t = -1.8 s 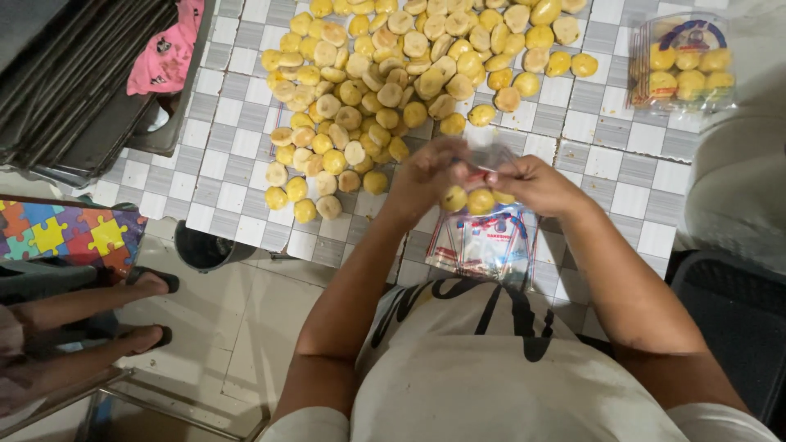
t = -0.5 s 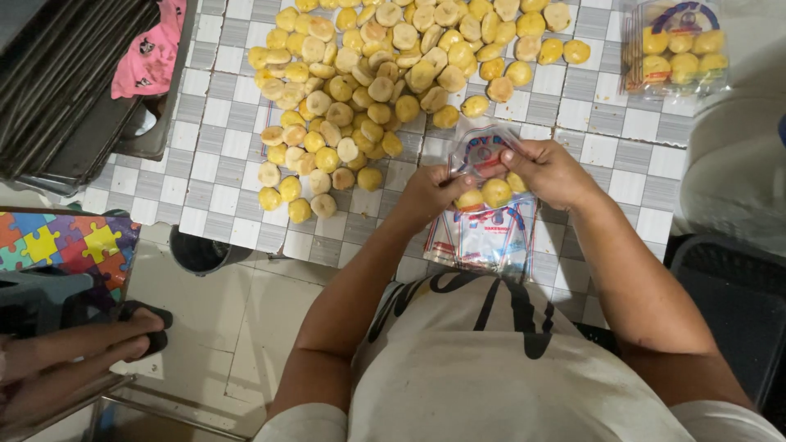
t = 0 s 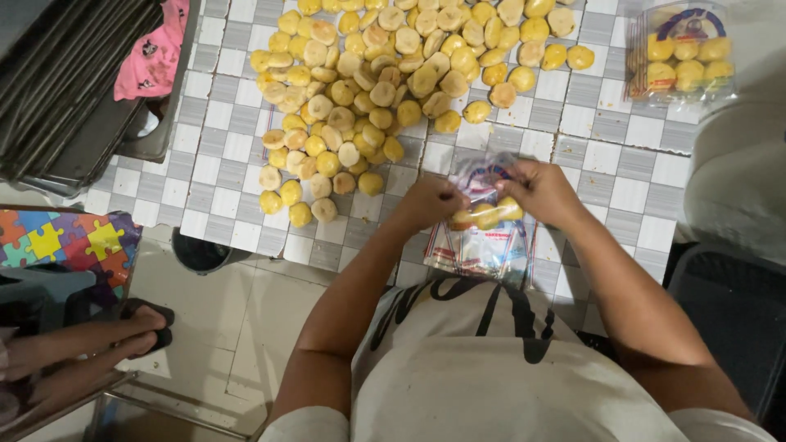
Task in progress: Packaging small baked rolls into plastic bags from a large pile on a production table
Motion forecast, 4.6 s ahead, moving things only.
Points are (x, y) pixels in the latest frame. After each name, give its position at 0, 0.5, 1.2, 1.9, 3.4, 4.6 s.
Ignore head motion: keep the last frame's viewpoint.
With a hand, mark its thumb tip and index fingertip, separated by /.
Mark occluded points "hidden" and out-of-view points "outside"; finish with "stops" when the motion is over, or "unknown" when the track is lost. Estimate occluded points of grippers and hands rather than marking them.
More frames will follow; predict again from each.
clear printed bag of rolls: (486, 196) (481, 197) (479, 199) (464, 205) (476, 214) (480, 209)
small browned roll: (502, 95) (502, 81) (501, 122) (472, 192) hidden hidden
small yellow roll: (447, 122) (447, 122) (447, 122) (447, 122) (455, 186) (455, 199)
left hand: (462, 203)/(462, 202) (478, 190)/(465, 190) (473, 189)/(471, 185) (460, 165)/(474, 165) (470, 204)/(469, 164) (463, 176)/(463, 166)
right hand: (491, 187)/(496, 181) (515, 95)/(519, 78) (516, 139)/(503, 118) (477, 129)/(479, 108) (465, 180)/(460, 176) (483, 192)/(477, 190)

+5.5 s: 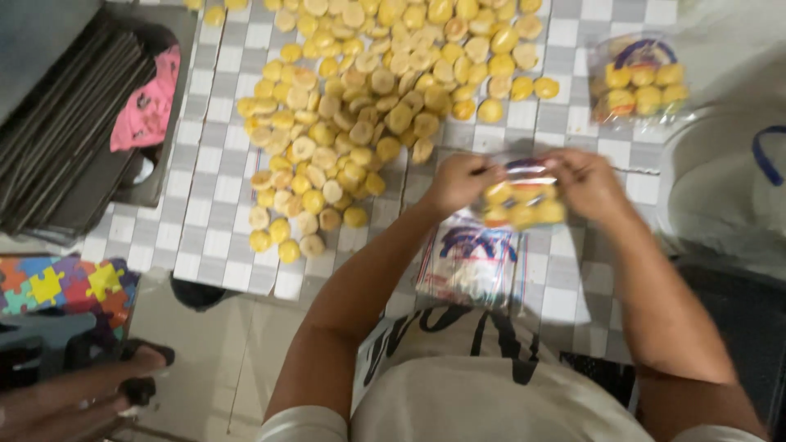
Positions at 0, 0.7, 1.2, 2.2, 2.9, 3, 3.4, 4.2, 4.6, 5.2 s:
clear printed bag of rolls: (523, 194) (648, 70) (654, 64) (663, 32) (663, 35) (664, 36) (650, 54) (576, 127) (557, 165) (539, 164)
clear printed bag of rolls: (641, 79) hidden hidden hidden hidden hidden hidden (576, 107) (554, 141) (544, 141)
small yellow roll: hidden hidden hidden hidden hidden hidden (672, 5) (672, 5) (664, 15) (596, 116)
left hand: (505, 173)/(494, 179) (634, 48)/(617, 70) (617, 50)/(602, 45) (543, 140)/(540, 121) (666, 12)/(626, 19) (664, 16)/(628, 16) (644, 33)/(623, 26) (571, 139)/(573, 139) (541, 185)/(545, 185) (513, 158)/(516, 157)
right hand: (546, 163)/(539, 160) (693, 30)/(704, 18) (608, 129)/(641, 52) (609, 84)/(660, 13) (610, 90)/(653, 18) (609, 91)/(653, 20) (611, 97)/(650, 27) (659, 103)/(677, 82) (673, 28)/(673, 20) (590, 129)/(593, 109)

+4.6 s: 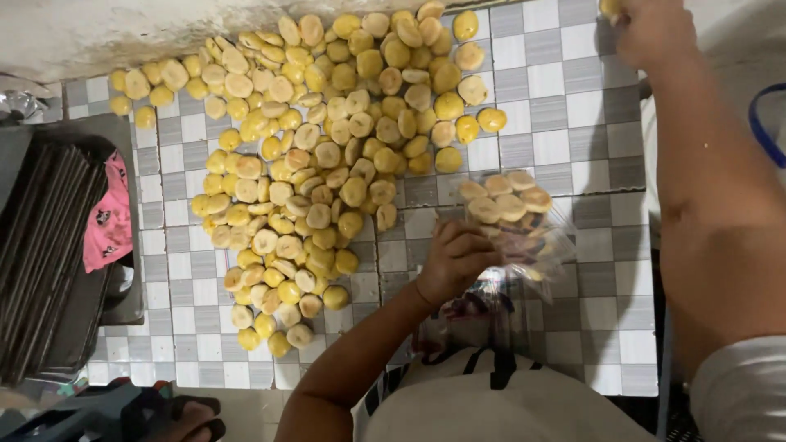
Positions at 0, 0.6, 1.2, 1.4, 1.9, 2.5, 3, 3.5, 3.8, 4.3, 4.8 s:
clear printed bag of rolls: (513, 233) (491, 244) (463, 293) (463, 309) (472, 333) (466, 352) (470, 332) (476, 281) (481, 224) (485, 228) (478, 231)
clear printed bag of rolls: (506, 203) (492, 215) (467, 242) (489, 224) (483, 262) (459, 318) (470, 306) hidden hidden hidden hidden
small yellow roll: (610, 7) (553, 146) (550, 181) stops
left hand: (500, 257)/(504, 259) (462, 241)/(465, 240) (444, 297)/(444, 293) (445, 317)/(446, 313) (447, 347)/(450, 347) (443, 346)/(447, 346) (451, 320)/(451, 315) (462, 248)/(462, 245) (465, 187)/(462, 186) (466, 193)/(453, 179) (459, 207)/(436, 196)
right hand: (623, 21)/(622, 9) (549, 163)/(548, 140) (504, 239)/(495, 242) (517, 226)/(500, 222) (509, 266)/(485, 251) (497, 336)/(464, 317) (506, 359)/(489, 289) (497, 231)/(490, 234) (512, 181)/(499, 176) (514, 202)/(521, 209) (519, 203)/(522, 209)

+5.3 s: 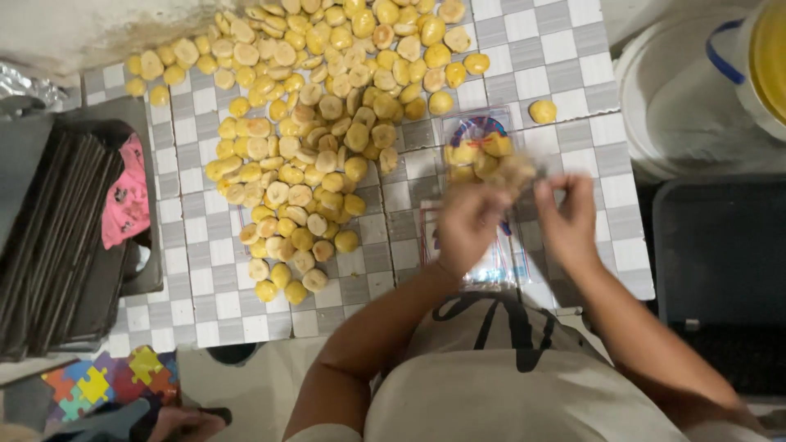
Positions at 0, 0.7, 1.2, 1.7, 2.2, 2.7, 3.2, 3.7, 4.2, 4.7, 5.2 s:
clear printed bag of rolls: (506, 182) outside (669, 324) (631, 273) hidden hidden hidden hidden hidden hidden hidden
clear printed bag of rolls: (478, 147) (478, 147) (478, 147) (478, 147) (477, 147) (482, 146) (487, 153) (488, 161) (478, 148) (491, 159) (485, 155)
small yellow roll: (543, 112) (543, 112) (543, 112) (543, 112) (543, 112) (539, 109) (498, 108) (507, 117) hidden hidden hidden
left hand: (503, 199)/(507, 197) (573, 292)/(574, 283) (594, 291)/(600, 271) (514, 257)/(509, 255) (460, 128)/(441, 127) (459, 122)/(458, 128) (476, 133)/(472, 129) (481, 145)/(474, 140) (460, 144)/(456, 146) (479, 164)/(464, 128) (460, 150)/(461, 128)
right hand: (545, 181)/(546, 183) outside (667, 326)/(659, 325) (624, 287)/(624, 280) (670, 206)/(677, 210) (528, 118)/(538, 100) (508, 116)/(497, 96) (515, 127)/(510, 110) (512, 117)/(510, 83) (482, 172)/(479, 136) (483, 172)/(482, 135)

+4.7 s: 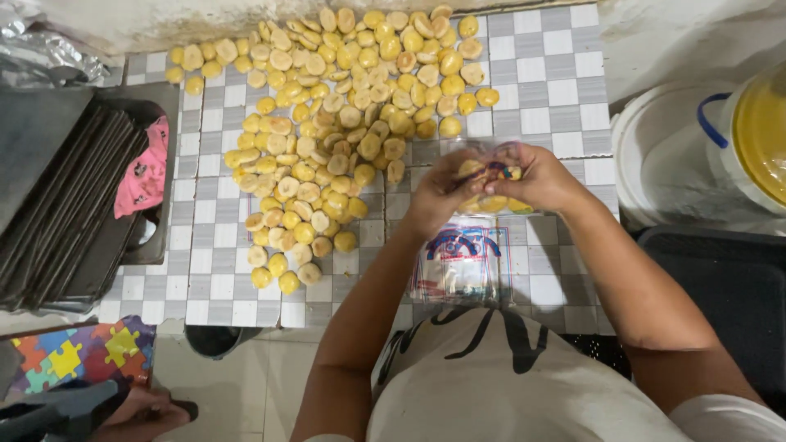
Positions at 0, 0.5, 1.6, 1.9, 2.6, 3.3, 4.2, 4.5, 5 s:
clear printed bag of rolls: (491, 182) (487, 177) (495, 192) (490, 197) (477, 173) (493, 166) (687, 393) (608, 360) (588, 345)
left hand: (480, 184)/(471, 151) (465, 169)/(467, 150) (481, 195)/(468, 175) (484, 192)/(471, 183) (467, 156)/(464, 159) (483, 155)/(473, 162) (578, 284)/(583, 264) (550, 285)/(556, 264) (531, 283)/(537, 265)
right hand: (482, 193)/(483, 160) (483, 193)/(486, 161) (490, 191)/(492, 171) (488, 188)/(488, 176) (489, 151)/(490, 147) (521, 156)/(544, 148) (702, 402)/(693, 397) (598, 356)/(600, 355) (613, 327)/(617, 334)

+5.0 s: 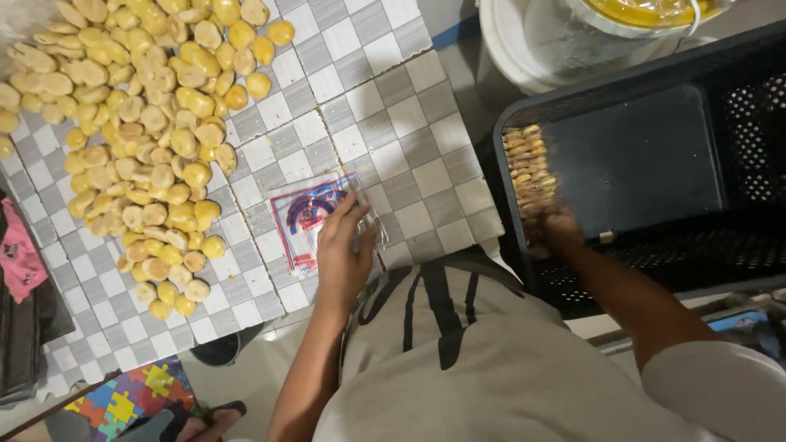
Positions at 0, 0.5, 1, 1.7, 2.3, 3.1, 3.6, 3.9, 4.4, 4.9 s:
left hand: (375, 226)/(369, 206) (364, 219)/(357, 200) (374, 217)/(367, 194) (540, 209)/(553, 195) (550, 196)/(554, 184) (526, 194)/(534, 182) (327, 193)/(311, 174) (293, 208)/(249, 174) (249, 199)/(252, 190) (253, 231)/(248, 225)
right hand: (556, 208)/(560, 214) (545, 226)/(551, 218) (549, 225)/(553, 202) (555, 251)/(542, 240) (554, 230)/(565, 221) (560, 233)/(566, 240) (554, 224)/(551, 220) (544, 165)/(561, 179) (289, 261)/(278, 241) (259, 71)/(269, 57)

